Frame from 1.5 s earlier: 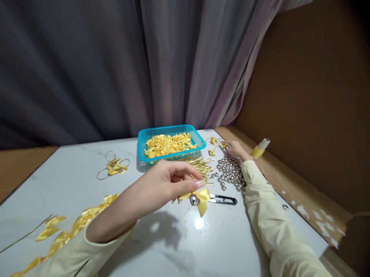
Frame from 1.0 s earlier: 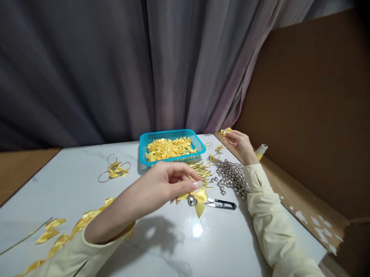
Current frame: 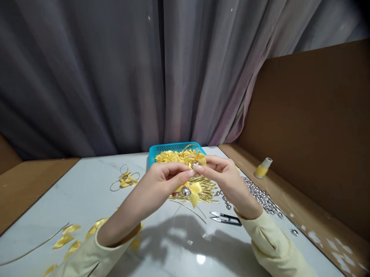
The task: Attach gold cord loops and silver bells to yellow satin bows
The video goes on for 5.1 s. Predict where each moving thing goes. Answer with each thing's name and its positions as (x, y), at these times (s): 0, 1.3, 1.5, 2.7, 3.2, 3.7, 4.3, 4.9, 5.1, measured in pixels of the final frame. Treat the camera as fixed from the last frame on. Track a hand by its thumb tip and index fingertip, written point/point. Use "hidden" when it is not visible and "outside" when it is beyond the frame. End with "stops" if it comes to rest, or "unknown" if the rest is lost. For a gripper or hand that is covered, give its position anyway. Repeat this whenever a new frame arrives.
yellow satin bow with silver bell: (190, 191) (173, 201) (174, 201) (167, 184) (169, 185) (172, 188) (187, 199) (191, 202) (193, 197)
yellow bow ornament with bell and gold loop: (197, 162) (202, 180) (203, 178) (202, 172) (204, 172) (207, 176) (228, 160) (220, 161) (220, 161)
left hand: (197, 171)/(195, 182) (195, 175)/(180, 192) (195, 174)/(182, 192) (192, 175)/(183, 178) (190, 172)/(186, 179) (190, 173)/(186, 182) (200, 185)/(193, 193) (202, 186)/(194, 195) (201, 184)/(195, 192)
right hand: (195, 170)/(192, 166) (200, 191)/(193, 167) (204, 180)/(197, 165) (196, 182)/(211, 199) (197, 180)/(212, 195) (200, 187)/(212, 197) (224, 162)/(224, 160) (222, 159)/(222, 158) (223, 151)/(222, 150)

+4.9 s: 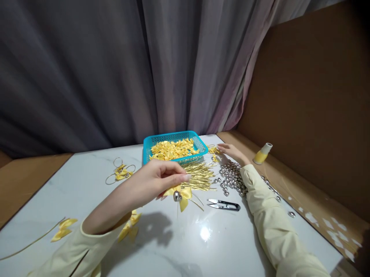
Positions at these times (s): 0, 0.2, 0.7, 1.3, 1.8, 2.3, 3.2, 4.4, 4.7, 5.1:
yellow satin bow with silver bell: (180, 195) (182, 191) (181, 179) (185, 180) (182, 183) (182, 187) (187, 168) (180, 165) (179, 163) (160, 152)
left hand: (192, 179)/(184, 187) (190, 176)/(185, 185) (180, 167)/(180, 170) (186, 176)/(185, 185) (184, 175)/(179, 188) (182, 179)/(183, 193) (182, 164)/(172, 176) (177, 161)/(176, 180) (178, 162)/(169, 182) (161, 154)/(166, 163)
right hand: (218, 148)/(218, 146) (218, 139)/(217, 139) (173, 200)/(172, 192) (182, 201)/(197, 209) (188, 203)/(207, 206) (179, 197)/(183, 200) (185, 181)/(206, 188) (189, 175)/(196, 183) (191, 177)/(197, 188) (191, 215)/(186, 219)

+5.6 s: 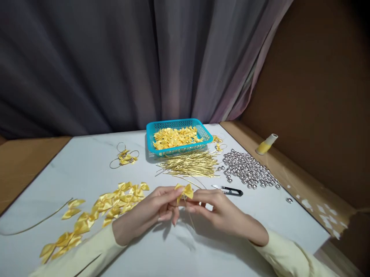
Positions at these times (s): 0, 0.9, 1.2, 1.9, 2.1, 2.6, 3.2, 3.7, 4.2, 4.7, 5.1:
yellow satin bow with silver bell: (184, 192) (193, 226) (193, 222) (190, 207) (190, 204) (183, 196) (185, 204) (187, 198) (181, 216) (185, 231) (188, 242)
short gold cord: (189, 181) (189, 181) (189, 181) (192, 185) (182, 191) (193, 196) (210, 185) (192, 185) (197, 210) (198, 219) (200, 229)
left hand: (186, 190)/(188, 207) (187, 227)/(201, 226) (187, 225)/(201, 224) (189, 208)/(197, 210) (190, 204)/(197, 208) (183, 193)/(184, 209) (184, 198)/(189, 207) (186, 195)/(191, 201) (185, 206)/(187, 227) (192, 222)/(188, 243) (198, 234)/(186, 252)
right hand: (190, 211)/(184, 212) (200, 206)/(195, 205) (195, 211)/(189, 206) (198, 186)/(200, 191) (194, 194)/(197, 197) (202, 196)/(197, 196) (212, 190)/(207, 186) (198, 192)/(197, 203) (202, 195)/(204, 204) (202, 220)/(202, 227) (204, 237)/(201, 239)

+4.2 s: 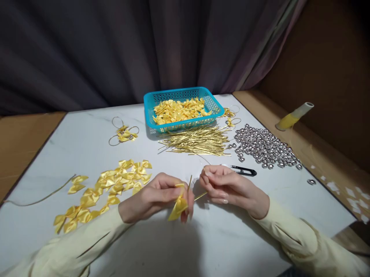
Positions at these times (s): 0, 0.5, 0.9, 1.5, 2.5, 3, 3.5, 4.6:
yellow satin bow with silver bell: (180, 202) (184, 217) (188, 227) (194, 220) (190, 213) (192, 214) (196, 216) (196, 216)
short gold cord: (199, 196) (202, 205) (205, 214) (205, 207) (204, 206) (204, 208) (206, 211) (208, 209)
left hand: (185, 191)/(188, 214) (194, 208)/(189, 231) (201, 221)/(186, 236) (204, 214)/(203, 233) (200, 207)/(189, 222) (200, 207)/(191, 224) (203, 208)/(195, 225) (204, 209)/(196, 224)
right hand: (206, 178)/(209, 187) (206, 206)/(206, 212) (208, 223)/(204, 221) (201, 214)/(205, 221) (205, 210)/(200, 212) (204, 212)/(200, 215) (206, 213)/(203, 219) (210, 211)/(202, 217)

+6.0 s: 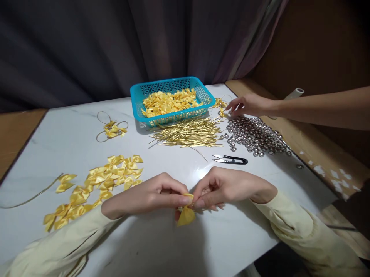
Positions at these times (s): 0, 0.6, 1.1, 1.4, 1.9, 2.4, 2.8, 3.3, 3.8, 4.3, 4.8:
yellow satin bow with silver bell: (186, 210) (185, 209) (175, 187) (175, 188) (177, 188) (154, 145) (181, 118) (190, 127) (189, 128) (188, 131) (188, 126)
short gold cord: (194, 205) (193, 202) (186, 186) (188, 192) (189, 192) (217, 150) (188, 176) (205, 156) (203, 169) (200, 165) (197, 167)
left hand: (193, 203)/(182, 220) (192, 200)/(183, 216) (179, 178)/(180, 193) (180, 179)/(181, 194) (181, 179)/(181, 194) (151, 136)/(160, 155) (179, 120)/(182, 127) (184, 137)/(187, 143) (182, 145)/(188, 141) (179, 140)/(190, 141) (181, 140)/(178, 143)
right hand: (196, 211)/(193, 214) (195, 207)/(190, 207) (196, 191)/(184, 185) (195, 190)/(186, 186) (198, 189)/(186, 185) (239, 144)/(226, 149) (192, 141)/(185, 157) (208, 139)/(195, 155) (207, 138)/(192, 152) (201, 135)/(191, 147) (191, 143)/(207, 129)

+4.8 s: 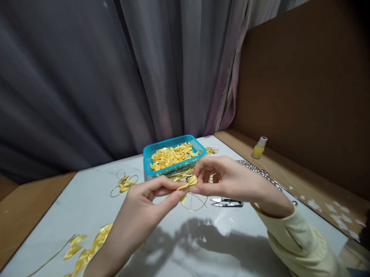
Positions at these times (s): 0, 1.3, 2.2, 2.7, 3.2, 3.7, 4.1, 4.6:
yellow satin bow with silver bell: (188, 183) (192, 196) (195, 204) (197, 205) (196, 202) (194, 196) stops
short gold cord: (195, 208) (199, 216) (203, 217) (203, 221) (202, 218) (202, 214) stops
left hand: (186, 192)/(184, 193) (190, 192)/(188, 204) (196, 205)/(196, 210) (197, 210)/(197, 215) (195, 208)/(195, 212) (189, 203)/(192, 207) (187, 205)/(192, 207) (186, 208)/(194, 209)
right hand: (190, 193)/(198, 184) (198, 200)/(202, 201) (201, 210)/(207, 202) (209, 205)/(208, 192) (209, 201)/(209, 199) (208, 197)/(202, 203) (200, 200)/(203, 209) (199, 198)/(204, 208)

